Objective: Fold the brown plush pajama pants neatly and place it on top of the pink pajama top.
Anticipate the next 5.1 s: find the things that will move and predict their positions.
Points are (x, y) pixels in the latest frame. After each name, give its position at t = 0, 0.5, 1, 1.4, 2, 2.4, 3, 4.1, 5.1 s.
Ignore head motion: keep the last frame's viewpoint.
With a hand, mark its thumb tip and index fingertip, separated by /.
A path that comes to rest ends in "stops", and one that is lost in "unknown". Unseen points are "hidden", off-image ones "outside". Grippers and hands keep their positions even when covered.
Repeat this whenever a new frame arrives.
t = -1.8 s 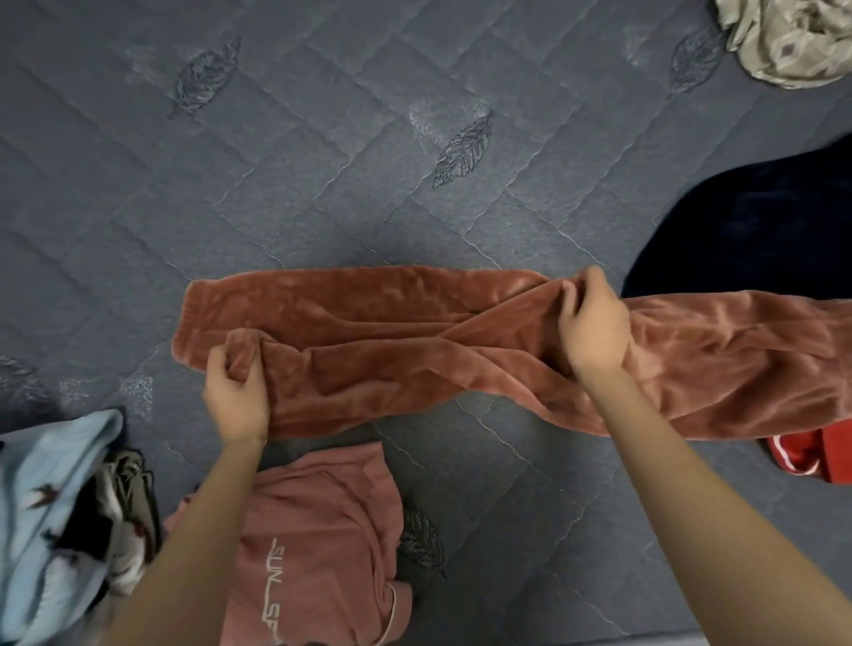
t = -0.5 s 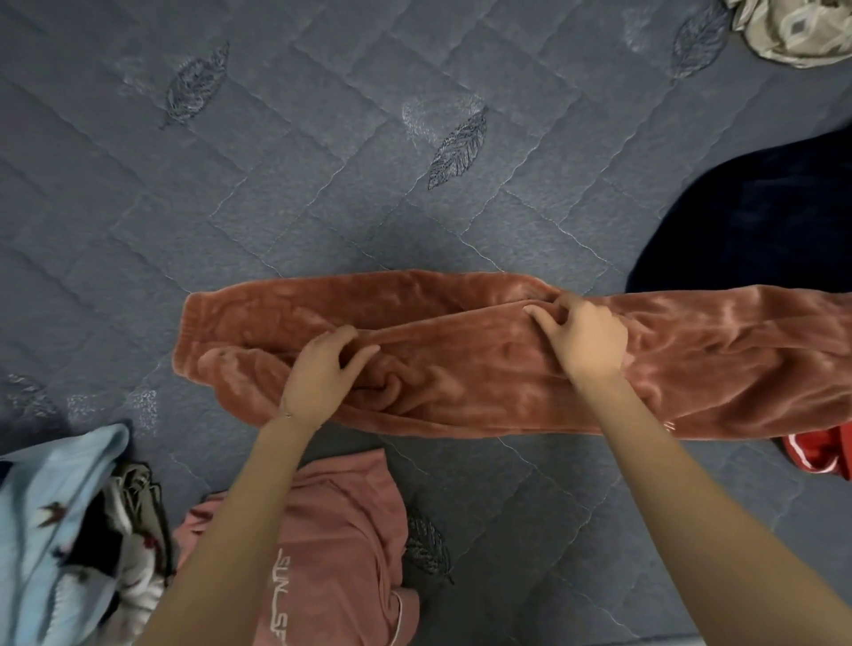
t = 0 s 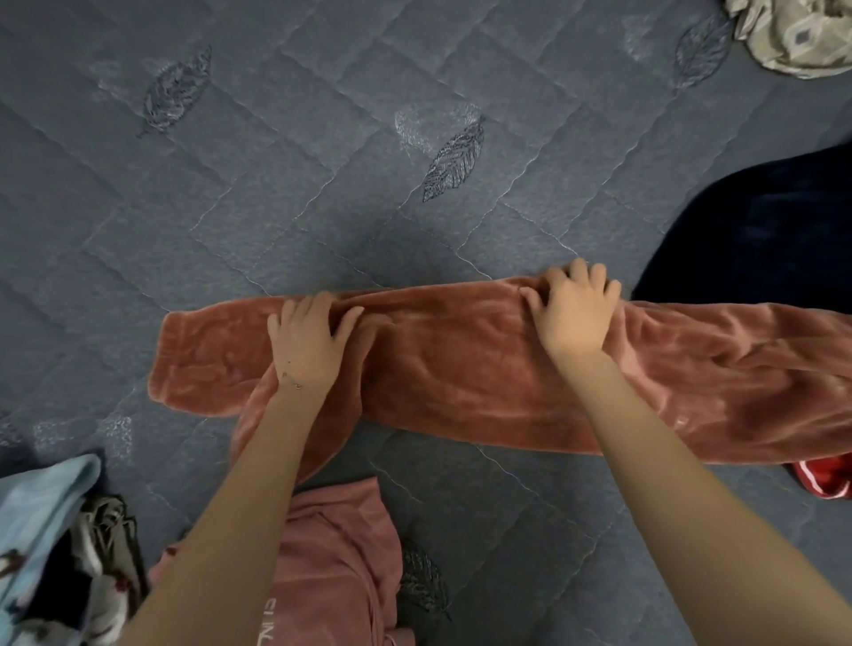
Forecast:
brown plush pajama pants: (539, 369) (535, 362) (519, 367) (504, 364) (521, 363) (521, 363) (521, 363) (519, 373) (374, 347)
left hand: (353, 306)/(334, 314) (304, 360)/(289, 385) (248, 413)/(232, 414) (210, 339)/(184, 344) (271, 365)/(270, 326) (287, 357)/(286, 316) (546, 379)/(534, 327) outside/(833, 368) (258, 338)/(241, 313)
right hand: (528, 283)/(551, 284) (365, 339)/(364, 313) (293, 341)/(306, 348) (256, 325)/(281, 335) (295, 357)/(313, 327) (359, 353)/(383, 308) (611, 353)/(643, 302) (832, 348)/(829, 360) (407, 374)/(440, 321)

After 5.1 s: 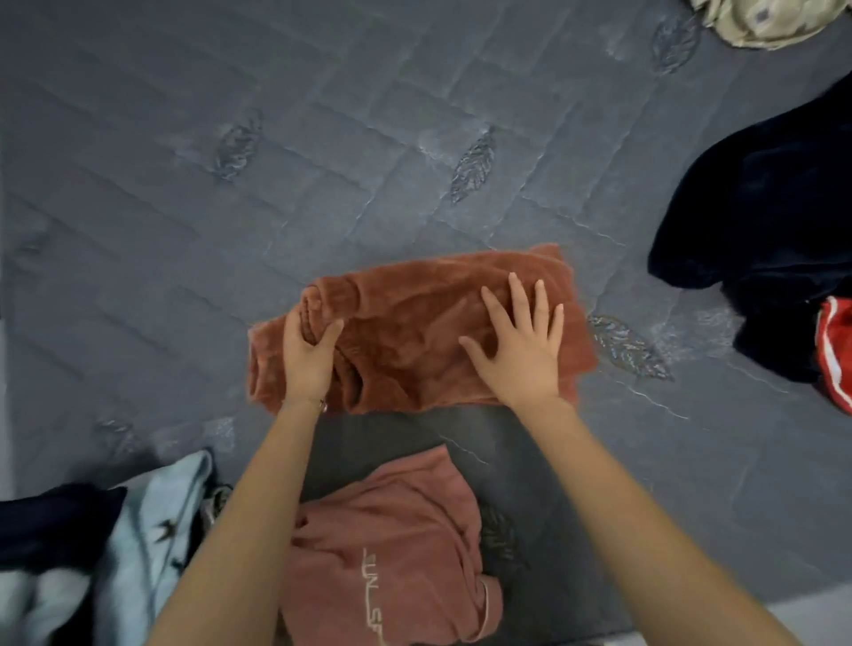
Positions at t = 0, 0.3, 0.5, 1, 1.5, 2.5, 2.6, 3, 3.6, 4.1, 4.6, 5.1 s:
brown plush pajama pants: (426, 333) (409, 343) (409, 353) (397, 355) (388, 356) (396, 354) (395, 349) (399, 347) (413, 351) (514, 366) (504, 365) (427, 357)
left hand: (341, 325)/(324, 308) (293, 337)/(277, 319) (292, 346)/(264, 323) (452, 291)/(451, 274) (494, 247)/(490, 261) (538, 393)/(533, 332) (541, 414)/(554, 359) (521, 420)/(528, 424) (419, 394)/(372, 351) (518, 364)/(506, 325) (509, 387)/(505, 346) (385, 346)/(375, 333)
right hand: (464, 339)/(485, 294) (455, 326)/(476, 290) (450, 345)/(469, 304) (507, 288)/(539, 270) (550, 323)/(532, 343) (529, 292)/(545, 282) (514, 284)/(538, 268) (532, 273)/(549, 276) (529, 318)/(542, 297) (645, 333)/(660, 321) (591, 339)/(611, 313) (400, 366)/(391, 327)

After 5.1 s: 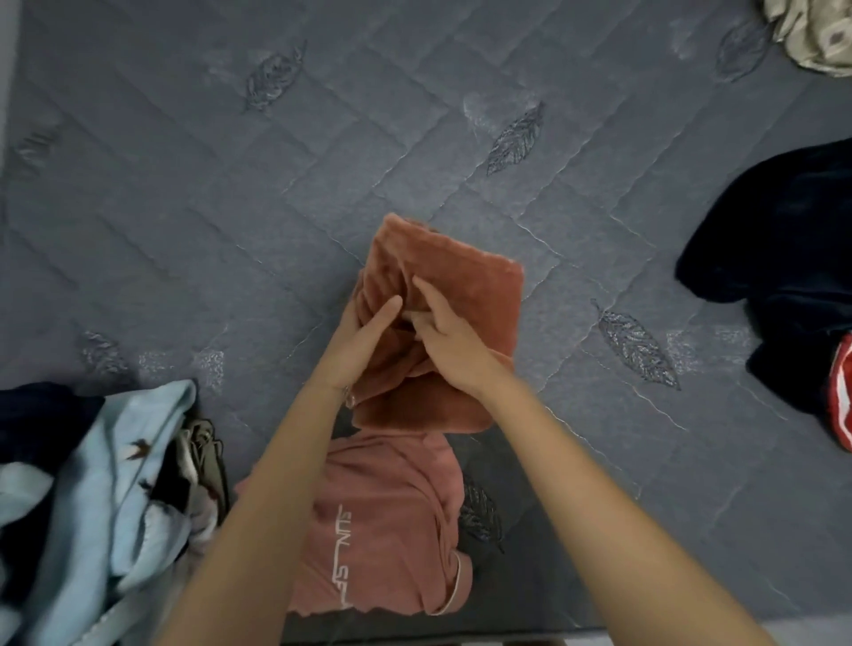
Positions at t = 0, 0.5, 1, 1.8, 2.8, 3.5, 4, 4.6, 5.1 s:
brown plush pajama pants: (437, 324) (426, 321) (423, 325) (490, 312) (472, 313) (473, 325) (478, 331) (330, 484) (345, 523)
left hand: (404, 294)/(392, 284) (375, 304)/(361, 300) (368, 311)/(349, 323) (447, 266)/(411, 248) (398, 337)/(389, 344) (418, 299)/(394, 319) (430, 304)/(434, 313) (216, 510)/(239, 490) (254, 541)/(257, 519)
right hand: (415, 318)/(411, 279) (413, 327)/(424, 270) (431, 282)/(462, 241) (528, 298)/(550, 304) (549, 318)/(546, 349) (514, 290)/(507, 309) (540, 301)/(506, 316) (379, 498)/(368, 479) (354, 544)/(384, 500)

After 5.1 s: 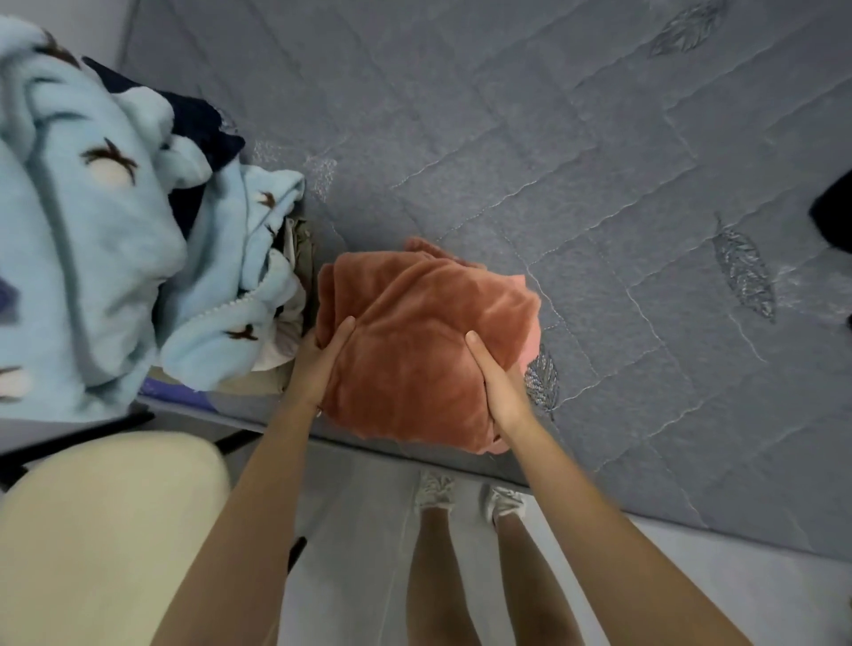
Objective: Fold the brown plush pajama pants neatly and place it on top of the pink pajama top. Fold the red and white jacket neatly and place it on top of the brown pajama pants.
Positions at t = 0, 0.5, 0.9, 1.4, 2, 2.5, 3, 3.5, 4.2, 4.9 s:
brown plush pajama pants: (419, 346) (426, 346) (465, 363) stops
left hand: (354, 315)/(351, 308) (373, 306)/(333, 272) (537, 321)/(499, 202) outside outside outside outside outside unknown
right hand: (464, 325)/(476, 322) (477, 317)/(551, 277) (669, 317)/(747, 214) outside outside outside outside outside unknown

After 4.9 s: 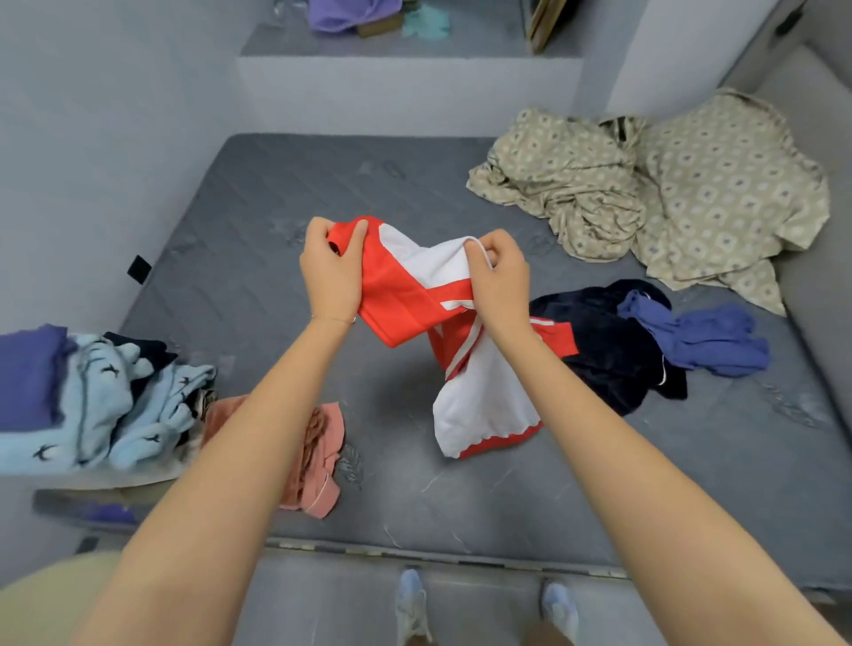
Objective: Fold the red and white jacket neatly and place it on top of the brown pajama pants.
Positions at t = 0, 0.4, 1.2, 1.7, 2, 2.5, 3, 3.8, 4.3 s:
red and white jacket: (459, 340) (374, 335) (333, 342) (329, 336) (338, 330) (368, 318) (375, 312) (409, 324) (407, 368)
left hand: (359, 223)/(343, 243) (306, 206)/(290, 224) (290, 240)/(285, 242) (294, 236)/(305, 242) (302, 274)/(310, 267) (362, 293)/(371, 295) (350, 243)/(346, 236) (331, 143)/(309, 169) (381, 295)/(376, 297)
right hand: (473, 244)/(478, 264) (430, 245)/(432, 262) (330, 297)/(348, 285) (363, 294)/(349, 279) (359, 266)/(356, 276) (383, 239)/(376, 238) (439, 220)/(436, 228) (512, 120)/(529, 175) (464, 296)/(469, 314)

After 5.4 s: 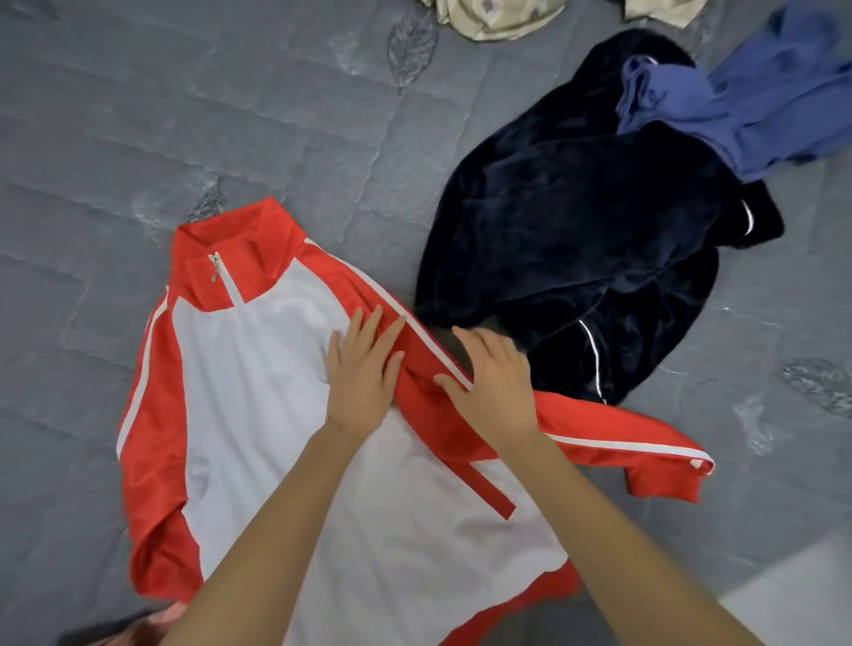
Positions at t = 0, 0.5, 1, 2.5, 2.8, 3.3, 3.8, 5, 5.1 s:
red and white jacket: (339, 466) (338, 425) (347, 385) (351, 464) (351, 464) (347, 447) (332, 454) (211, 493) (221, 492)
left hand: (397, 346)/(401, 319) (452, 304)/(454, 309) (470, 212)/(476, 209) (256, 426)/(229, 377) (147, 483)/(108, 456) (110, 463)/(113, 472) (63, 497)/(82, 490) outside outside
right hand: (439, 380)/(459, 338) (481, 337)/(493, 335) (598, 274)/(643, 298) (337, 400)/(334, 335) (236, 452)/(229, 395) (125, 435)/(85, 416) (62, 400)/(60, 408) outside outside

